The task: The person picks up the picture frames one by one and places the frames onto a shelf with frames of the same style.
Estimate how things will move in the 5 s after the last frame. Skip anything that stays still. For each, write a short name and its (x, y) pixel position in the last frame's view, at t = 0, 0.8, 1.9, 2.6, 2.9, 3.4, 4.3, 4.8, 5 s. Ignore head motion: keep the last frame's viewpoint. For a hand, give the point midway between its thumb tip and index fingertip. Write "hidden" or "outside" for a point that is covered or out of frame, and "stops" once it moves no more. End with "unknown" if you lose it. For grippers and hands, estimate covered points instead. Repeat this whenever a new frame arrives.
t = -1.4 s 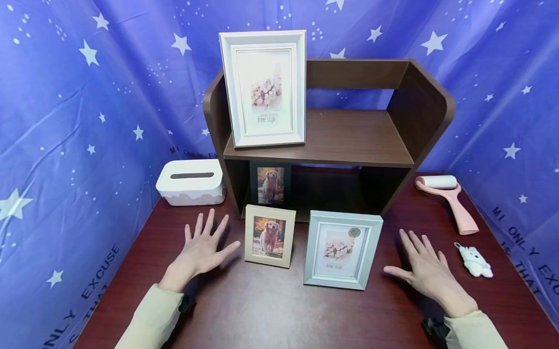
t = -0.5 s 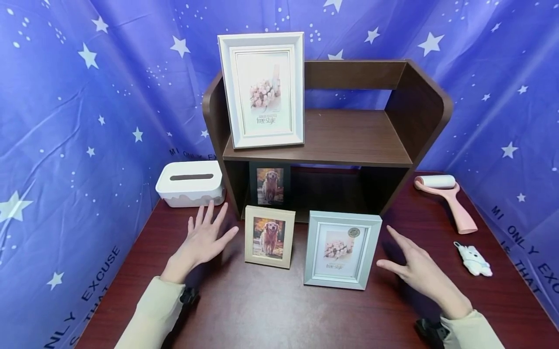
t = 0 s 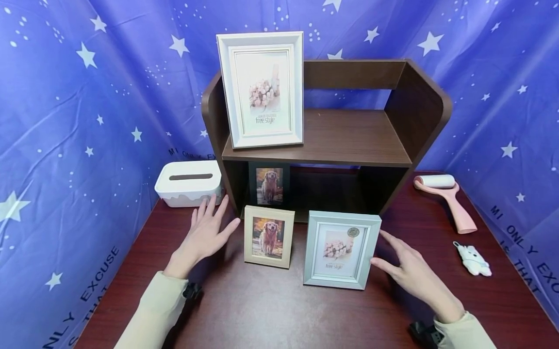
gray-green picture frame with flower print: (341, 250) (341, 250) (340, 250) (343, 249) (347, 247) (352, 239) (365, 207) (371, 169) (372, 155)
left hand: (235, 209) (238, 198) stops
right hand: (380, 246) (370, 255) (370, 256) (373, 254) (379, 252) (389, 244) (407, 211) (411, 178) (414, 166)

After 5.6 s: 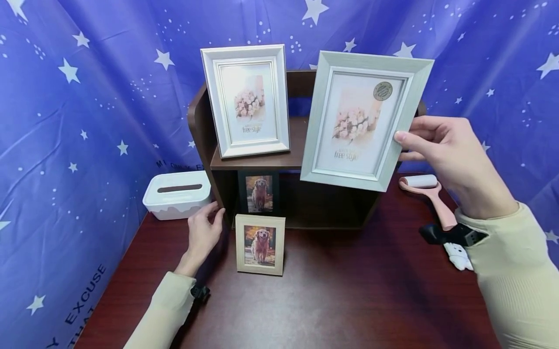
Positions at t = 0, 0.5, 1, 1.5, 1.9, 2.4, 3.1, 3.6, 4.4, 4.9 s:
gray-green picture frame with flower print: (362, 121) (360, 102) (356, 100) (350, 102) (347, 103) stops
right hand: (399, 133) (394, 115) (389, 109) (383, 109) (380, 109) (376, 109) (376, 108) stops

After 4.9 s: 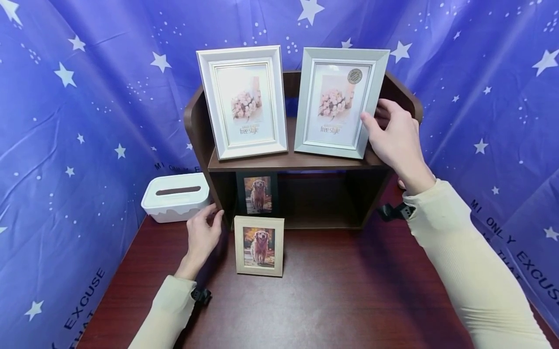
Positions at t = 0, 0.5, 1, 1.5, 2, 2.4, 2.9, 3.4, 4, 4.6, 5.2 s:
left hand: (222, 209) (222, 209) (222, 209) (222, 208) (222, 209) (223, 210) (223, 210) (222, 211) (224, 223) (235, 237) (240, 243)
right hand: (374, 103) (384, 117) (391, 145) (393, 176) (389, 199) (383, 200) stops

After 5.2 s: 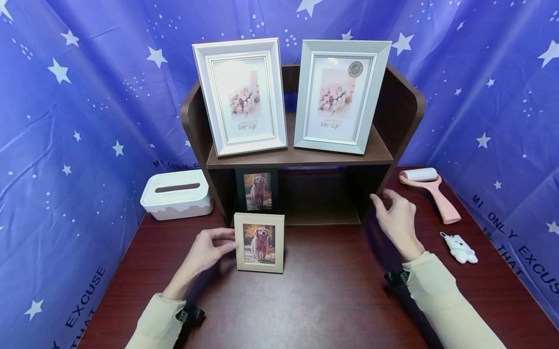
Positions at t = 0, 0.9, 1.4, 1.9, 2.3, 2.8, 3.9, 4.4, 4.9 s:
small beige picture frame with dog photo: (259, 243) (260, 243) (265, 239) (276, 231) (286, 223) (297, 214) (316, 197) stops
left hand: (240, 240) (243, 242) (246, 239) (257, 230) (268, 221) (279, 211) (299, 195) stops

